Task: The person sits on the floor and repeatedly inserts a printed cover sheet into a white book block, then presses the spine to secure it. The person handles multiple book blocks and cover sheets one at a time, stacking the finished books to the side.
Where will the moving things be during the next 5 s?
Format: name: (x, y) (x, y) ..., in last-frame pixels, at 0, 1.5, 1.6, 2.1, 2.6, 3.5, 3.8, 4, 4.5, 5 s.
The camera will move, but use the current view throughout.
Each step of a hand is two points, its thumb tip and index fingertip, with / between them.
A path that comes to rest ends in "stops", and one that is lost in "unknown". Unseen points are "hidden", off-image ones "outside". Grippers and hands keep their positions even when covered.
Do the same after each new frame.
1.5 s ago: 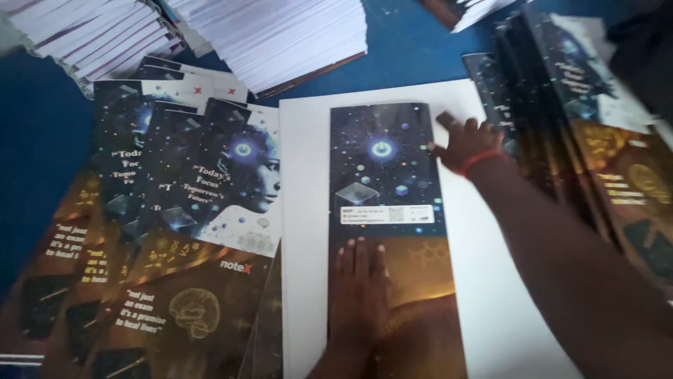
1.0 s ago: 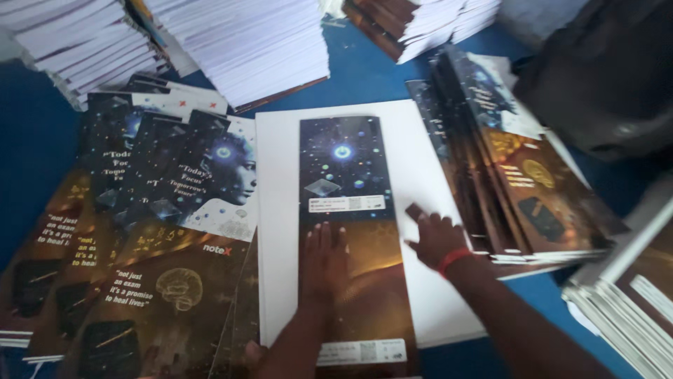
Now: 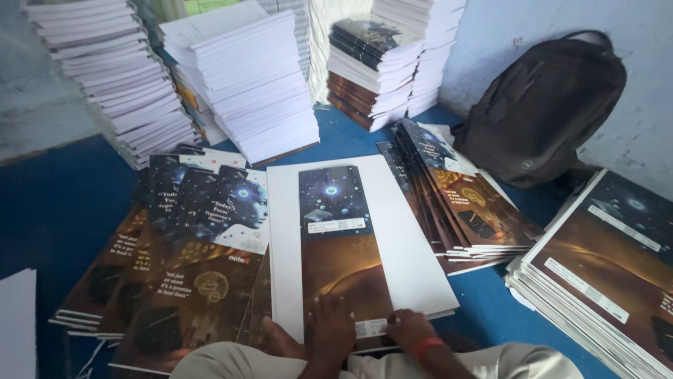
printed notebook cover sheet: (340, 238) (460, 179) stops
printed notebook cover sheet: (391, 234) (391, 234) (391, 234) (391, 234) (346, 233) (352, 235) (355, 237) (364, 231) (367, 232) (357, 238)
left hand: (352, 315)/(339, 296) (349, 314)/(341, 296) (350, 312)/(338, 295) (349, 322)/(339, 303) (334, 315)/(312, 299) (336, 300)/(319, 286) (346, 302)/(331, 285) (340, 293)/(322, 278) (317, 290)/(303, 291) (326, 280)/(326, 291)
right hand: (388, 328)/(395, 327) (441, 254)/(441, 252) (423, 284)/(420, 287) (400, 339)/(399, 335) (420, 312)/(423, 294) (451, 269)/(462, 260) (454, 258)/(464, 248) (460, 251)/(473, 245) (449, 251)/(459, 245) (386, 295)/(384, 279)

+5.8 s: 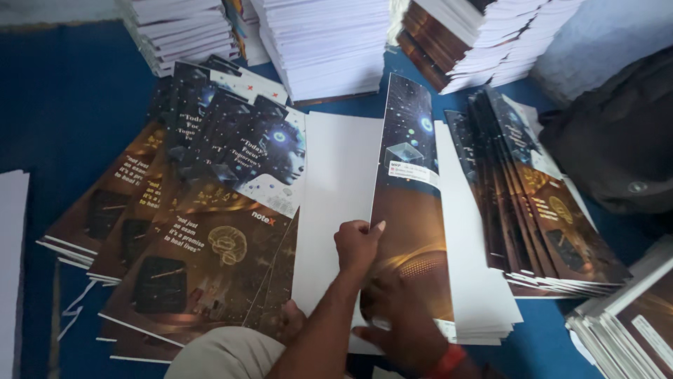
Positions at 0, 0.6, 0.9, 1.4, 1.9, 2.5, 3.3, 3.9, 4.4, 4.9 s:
printed notebook cover sheet: (410, 200) (395, 207) (394, 213) (391, 214) (390, 213) stops
left hand: (384, 224)/(372, 238) (365, 239)/(355, 249) (356, 230)/(340, 216) (349, 227)/(336, 220) (353, 222)/(338, 218) (347, 208)/(334, 208) (354, 202)/(352, 197) (380, 223)/(372, 202) (380, 248)/(372, 205) (367, 226)/(371, 205)
right hand: (365, 330)/(366, 317) (390, 214)/(408, 176) (384, 221)/(402, 186) (381, 224)/(397, 187) (379, 223)/(395, 187) (380, 219)/(394, 177) (383, 242)/(390, 195) (395, 247)/(396, 207) (467, 310)/(460, 267) (520, 360)/(529, 345)

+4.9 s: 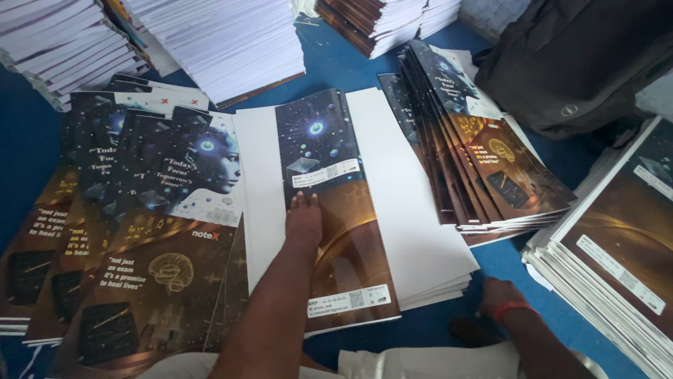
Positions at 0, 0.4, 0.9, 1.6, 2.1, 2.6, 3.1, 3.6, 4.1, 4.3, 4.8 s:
small wooden creasing block: (468, 331) (468, 331) (461, 321) (376, 192) (372, 175) (371, 186) (379, 199) (385, 218) (385, 232) (386, 235) (391, 251)
left hand: (312, 216)/(312, 193) (311, 215)/(310, 192) (311, 212)/(312, 191) (310, 213)/(319, 187) (322, 223)/(320, 194) (319, 228)/(323, 197) (326, 238)/(322, 196) (316, 217)/(325, 195) (316, 220)/(324, 195) stops
right hand: (482, 307)/(488, 290) (489, 279)/(489, 272) (465, 319)/(460, 313) (370, 199)/(371, 189) (347, 195)/(339, 181) (346, 203)/(340, 193) (356, 218)/(347, 209) (359, 239)/(354, 227) (369, 249)/(359, 238) (369, 256)/(362, 242) (367, 269)/(365, 255)

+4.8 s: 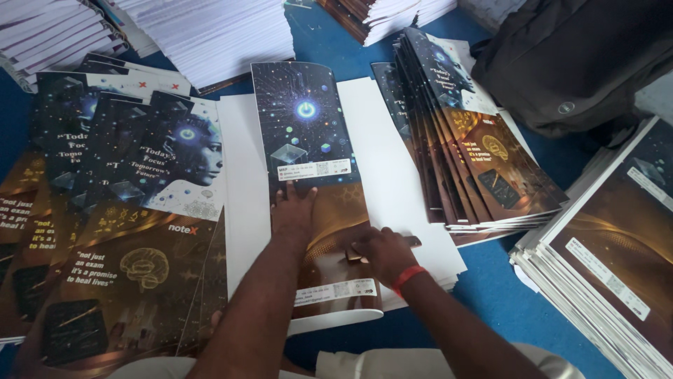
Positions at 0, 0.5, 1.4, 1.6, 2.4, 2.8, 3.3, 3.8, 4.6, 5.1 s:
small wooden creasing block: (383, 246) (387, 257) (380, 305) (376, 310) (378, 239) (372, 213) (372, 177) (370, 167) (359, 143) (354, 133)
left hand: (307, 216)/(315, 188) (306, 208)/(314, 186) (303, 211)/(314, 183) (302, 219)/(313, 185) (304, 214)/(313, 187) (308, 214)/(314, 193) (306, 233)/(312, 196) (312, 224)/(313, 195) (313, 234)/(323, 196) (304, 235)/(322, 197)
right hand: (358, 265)/(356, 250) (368, 265)/(356, 260) (370, 314)/(354, 308) (364, 317)/(360, 311) (363, 271)/(365, 236) (362, 239)/(361, 209) (359, 203)/(356, 176) (354, 191)/(356, 163) (343, 166)/(345, 140) (338, 154)/(341, 129)

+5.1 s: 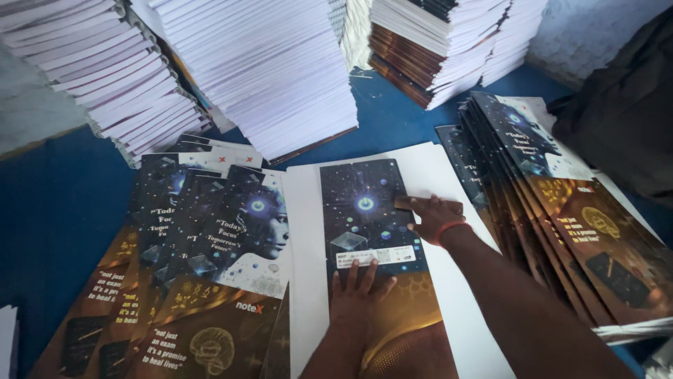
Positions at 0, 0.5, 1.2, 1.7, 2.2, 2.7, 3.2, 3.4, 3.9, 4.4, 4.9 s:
printed notebook cover sheet: (382, 277) (381, 273) (380, 275) (382, 271) (386, 276) (392, 282) (389, 289) (393, 294) (392, 291) (438, 266) (628, 157)
small wooden creasing block: (427, 205) (418, 189) (412, 169) (430, 183) (466, 238) (506, 319) outside outside outside stops
left hand: (373, 324)/(393, 279) (389, 314)/(392, 274) (386, 320)/(392, 276) (381, 307)/(395, 269) (374, 317)/(394, 288) (379, 368)/(376, 316) outside/(392, 376) outside/(381, 375) outside/(380, 372) outside/(379, 359) outside/(379, 362)
right hand: (409, 227)/(411, 199) (410, 209)/(411, 185) (411, 186)/(411, 166) (431, 200)/(421, 173) (464, 256)/(462, 232) (502, 351)/(498, 310) outside outside outside (537, 347)/(539, 319) outside

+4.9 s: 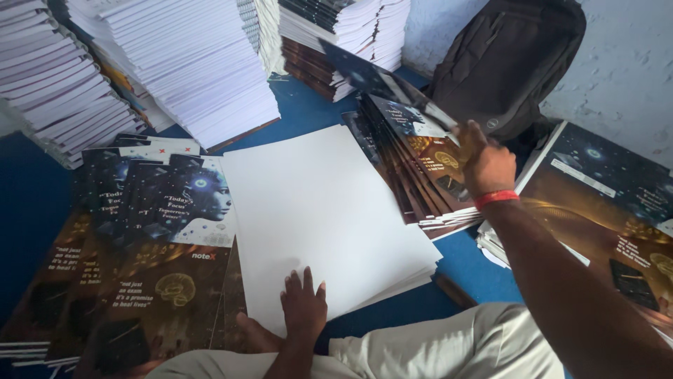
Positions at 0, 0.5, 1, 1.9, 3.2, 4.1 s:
printed notebook cover sheet: (421, 103) (424, 146) (431, 136) stops
printed notebook cover sheet: (316, 216) (316, 216) (316, 216) (311, 198) (285, 158) (251, 161)
left hand: (323, 285)/(305, 269) (320, 286)/(304, 268) (324, 292)/(299, 265) (296, 287)/(250, 263) (299, 236)/(290, 237) (290, 228)/(283, 235)
right hand: (476, 153)/(466, 126) (440, 180)/(427, 161) (399, 227)/(398, 219) (398, 249)/(417, 229) (314, 259)/(312, 224) (306, 211)/(307, 174)

